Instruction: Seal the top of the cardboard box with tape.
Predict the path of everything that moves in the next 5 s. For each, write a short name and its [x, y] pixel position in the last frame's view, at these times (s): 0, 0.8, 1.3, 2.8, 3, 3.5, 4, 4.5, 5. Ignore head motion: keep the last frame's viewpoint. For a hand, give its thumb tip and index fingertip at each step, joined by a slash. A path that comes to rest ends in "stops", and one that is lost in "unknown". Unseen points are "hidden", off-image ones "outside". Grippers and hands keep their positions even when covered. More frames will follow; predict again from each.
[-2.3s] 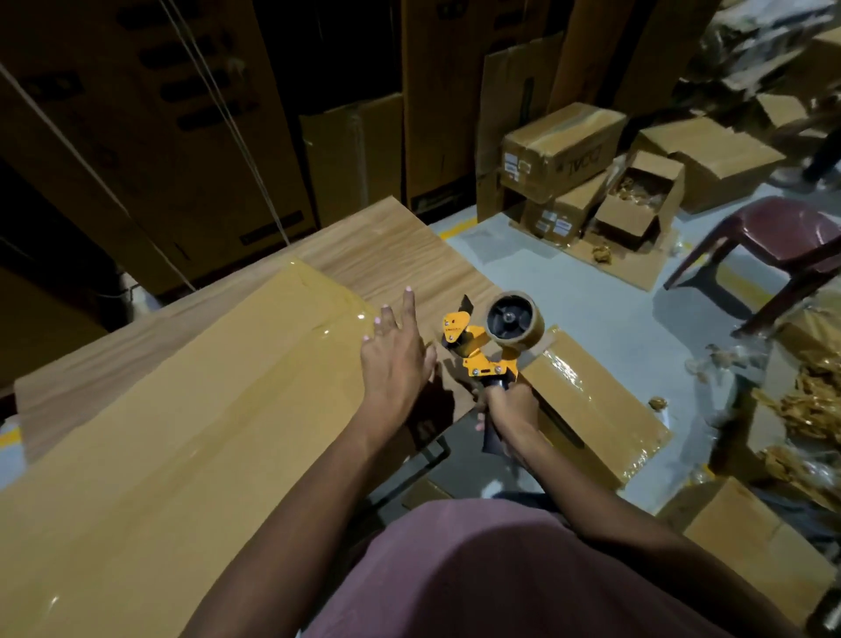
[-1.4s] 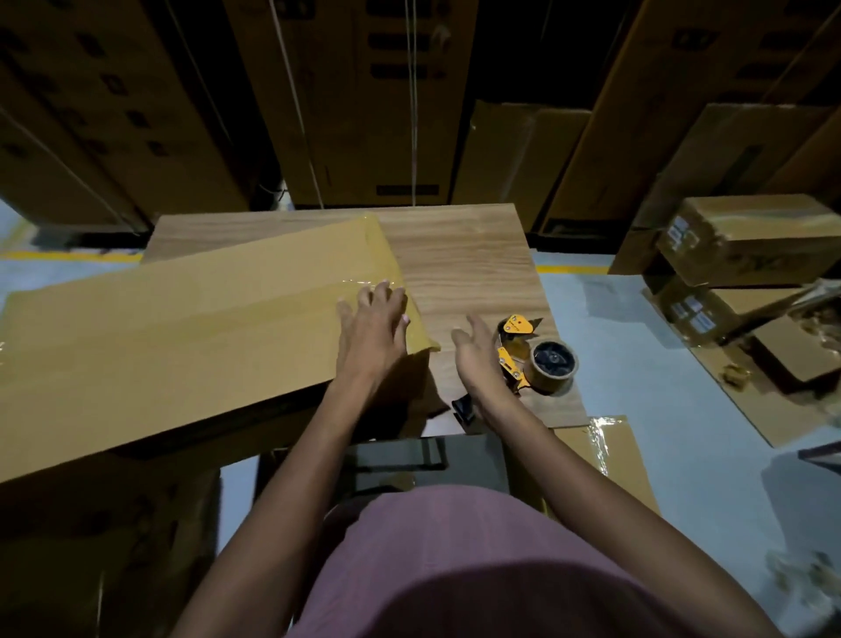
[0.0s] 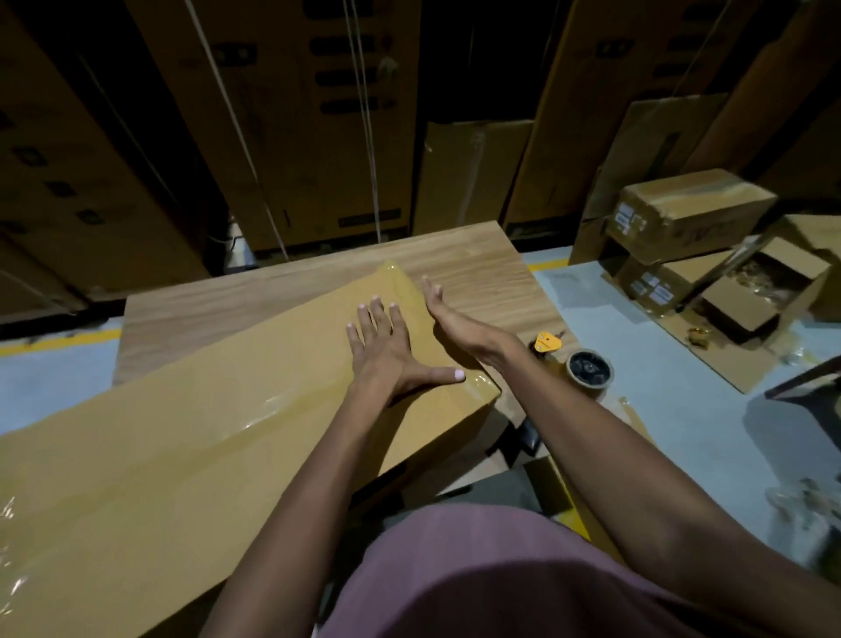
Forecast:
left hand: [459, 375]/[393, 302] [463, 377]/[395, 301] [464, 375]/[395, 300] [464, 373]/[394, 302] [464, 374]/[395, 302] [462, 389]/[402, 307] [462, 389]/[401, 309] [463, 386]/[402, 315] [442, 370]/[405, 341]
right hand: [424, 281]/[412, 278] [401, 274]/[396, 272] [387, 262]/[388, 269] [392, 267]/[406, 300] [403, 293]/[417, 315] [409, 304]/[432, 309] [454, 348]/[463, 373] [470, 368]/[466, 357] [466, 364]/[469, 361]

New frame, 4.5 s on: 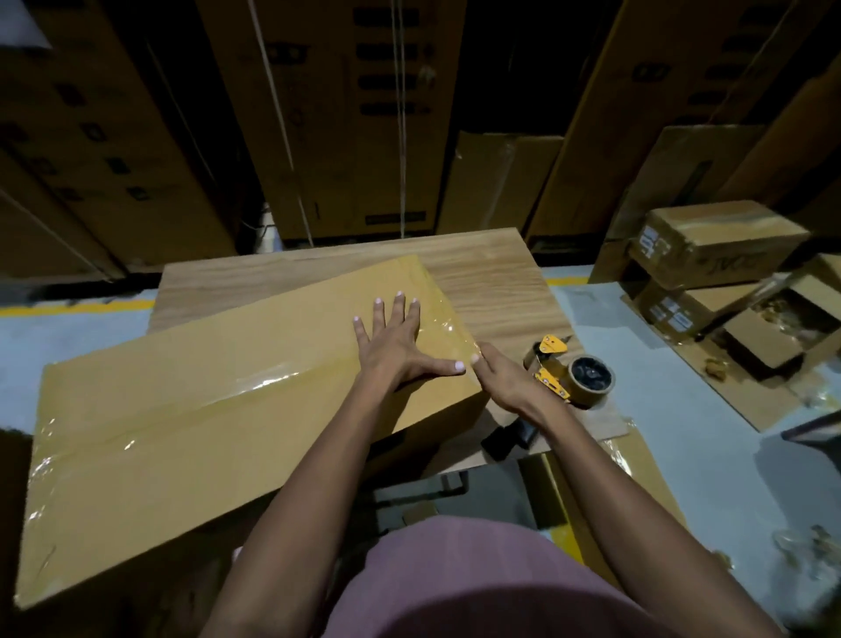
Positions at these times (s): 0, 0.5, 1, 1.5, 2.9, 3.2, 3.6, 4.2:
long taped cardboard box: [250, 401] [250, 401] [250, 401] [250, 401] [250, 401] [250, 401] [288, 403] [300, 396]
left hand: [462, 368]/[413, 298] [444, 351]/[413, 322] [441, 349]/[413, 321] [441, 350]/[412, 323] [416, 345]/[408, 332] [413, 335]/[406, 325] [327, 390]/[317, 368] [203, 442]/[176, 415]
right hand: [471, 353]/[469, 345] [468, 349]/[472, 348] [468, 338]/[469, 346] [459, 326]/[462, 334] [435, 278]/[448, 283] [435, 362]/[450, 329] [438, 366]/[442, 334] [368, 421]/[402, 374]

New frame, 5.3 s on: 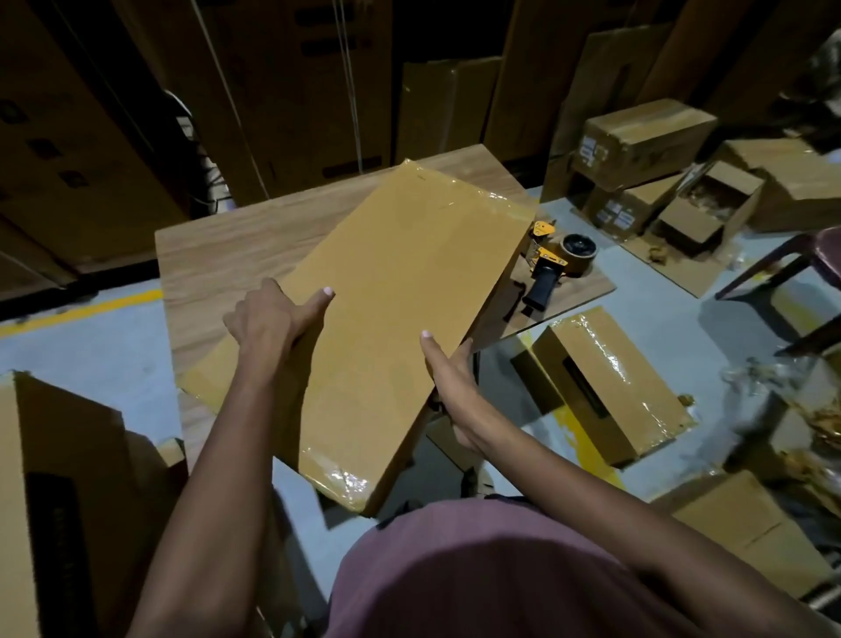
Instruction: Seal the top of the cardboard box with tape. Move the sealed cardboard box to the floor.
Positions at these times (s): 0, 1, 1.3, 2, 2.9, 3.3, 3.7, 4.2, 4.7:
long taped cardboard box: [381, 322] [716, 220] [783, 216] [741, 264] [660, 349] [654, 350] stops
left hand: [324, 284]/[276, 305] [608, 196]/[565, 221] [684, 194]/[634, 217] [696, 256]/[665, 273] [642, 339]/[628, 369] [628, 328]/[606, 347] [666, 303]/[656, 308] [679, 229]/[687, 233] [533, 277]/[530, 277]
right hand: [426, 332]/[472, 335] [770, 234]/[800, 232] [829, 224]/outside [818, 270]/[819, 300] [687, 343]/[689, 350] [677, 349]/[689, 351] [691, 328]/[693, 332] [722, 243]/[712, 246] [574, 229]/[567, 237]

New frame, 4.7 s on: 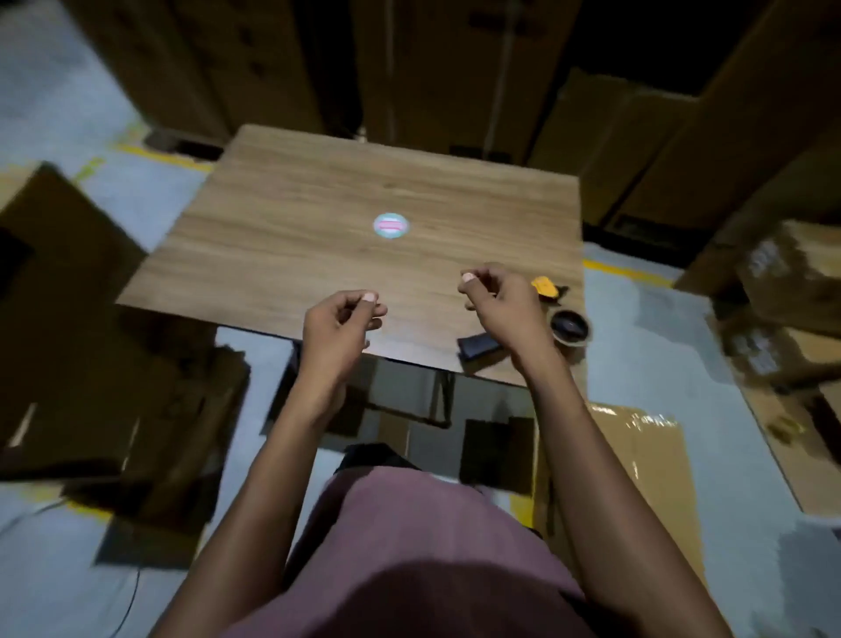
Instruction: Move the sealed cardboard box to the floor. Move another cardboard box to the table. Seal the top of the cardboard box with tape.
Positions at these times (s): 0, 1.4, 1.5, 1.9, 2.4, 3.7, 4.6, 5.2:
cardboard box with torn flap surface: [53, 283] outside outside outside outside [324, 218] [375, 197] [378, 197]
left hand: [370, 295]/[380, 297] outside outside outside outside [276, 217]/[258, 198] [357, 199]/[352, 181] [386, 199]/[396, 172]
right hand: [458, 275]/[457, 283] outside outside outside outside [349, 210]/[383, 201] [392, 190]/[439, 179] [417, 225]/[454, 215]

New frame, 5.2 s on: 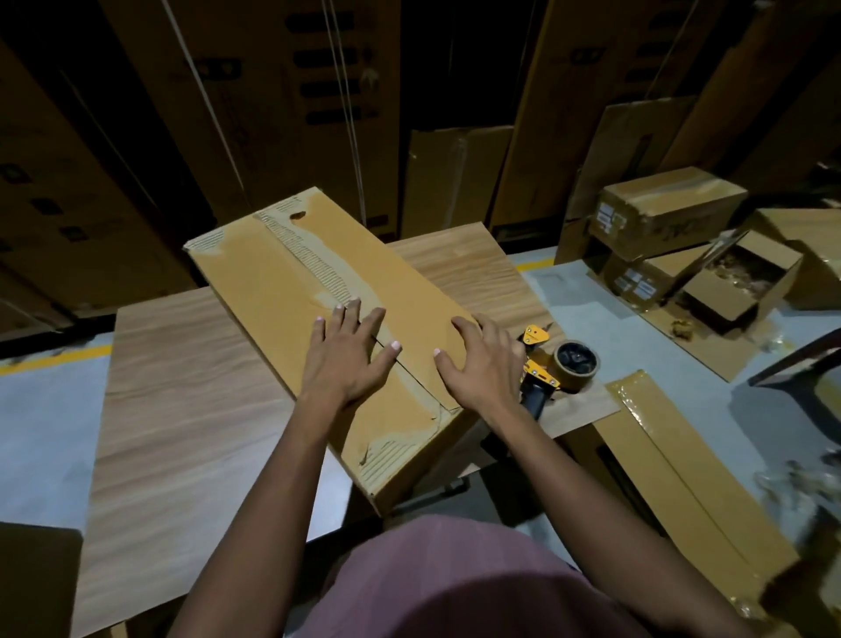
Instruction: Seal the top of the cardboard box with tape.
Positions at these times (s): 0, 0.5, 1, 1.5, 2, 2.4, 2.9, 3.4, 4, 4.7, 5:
yellow and black tape dispenser: [549, 366] [546, 373] [559, 362] [495, 280] [299, 257] [331, 263] [317, 261] [266, 195] [235, 201] [249, 213] [251, 224]
cardboard box with torn flap surface: [344, 329] [329, 341] [332, 337] [357, 343] stops
left hand: [395, 341]/[378, 306] [400, 360]/[379, 335] [525, 371]/[516, 359] [386, 330]/[390, 327] [209, 251]/[254, 277] [213, 265]/[227, 281] [232, 283]/[237, 269] [211, 206]/[209, 187] [199, 225]/[208, 219] [204, 228]/[215, 221] [213, 237]/[217, 224]
right hand: [438, 351]/[457, 322] [519, 399]/[537, 418] [542, 354]/[543, 360] [474, 344]/[484, 341] [304, 357]/[311, 335] [288, 362]/[306, 334] [307, 331]/[307, 307] [267, 253]/[277, 234] [259, 241]/[258, 239] [267, 259]/[264, 247] [267, 267]/[266, 252]

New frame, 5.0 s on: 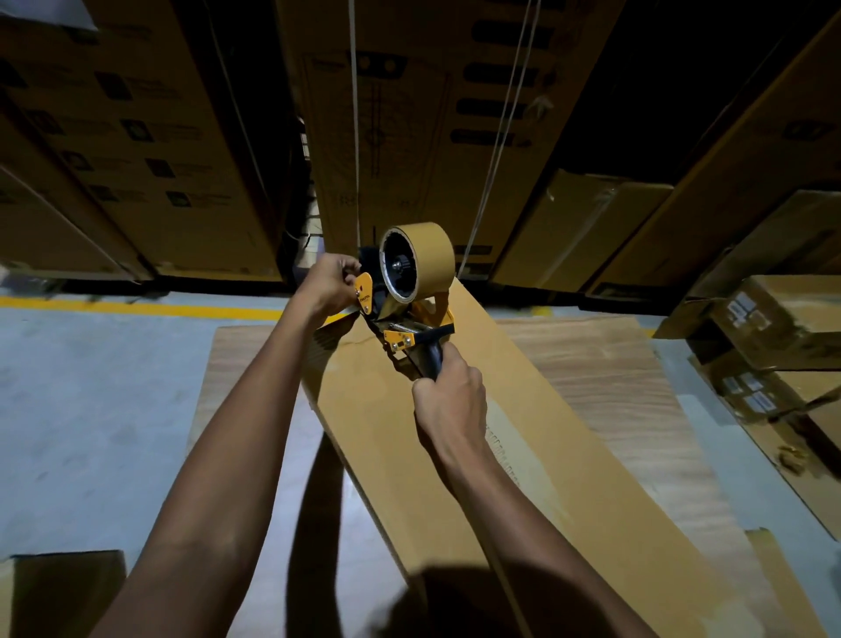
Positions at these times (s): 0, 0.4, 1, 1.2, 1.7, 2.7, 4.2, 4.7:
yellow and black tape dispenser: [407, 303] [414, 307] [416, 306] [415, 307] [419, 307] [424, 324] [443, 374] [469, 404]
left hand: [354, 299]/[364, 288] [364, 303]/[364, 286] [359, 303]/[358, 300] [366, 297]/[364, 295] [367, 305]/[368, 320] [382, 304]/[376, 301] [397, 309]/[380, 300] [400, 313]/[376, 303]
right hand: [427, 382]/[426, 356] [427, 383]/[422, 362] [427, 380]/[426, 360] [426, 382]/[426, 361] [427, 384]/[428, 357] [442, 401]/[445, 385] [463, 444]/[481, 451] [484, 478]/[502, 502]

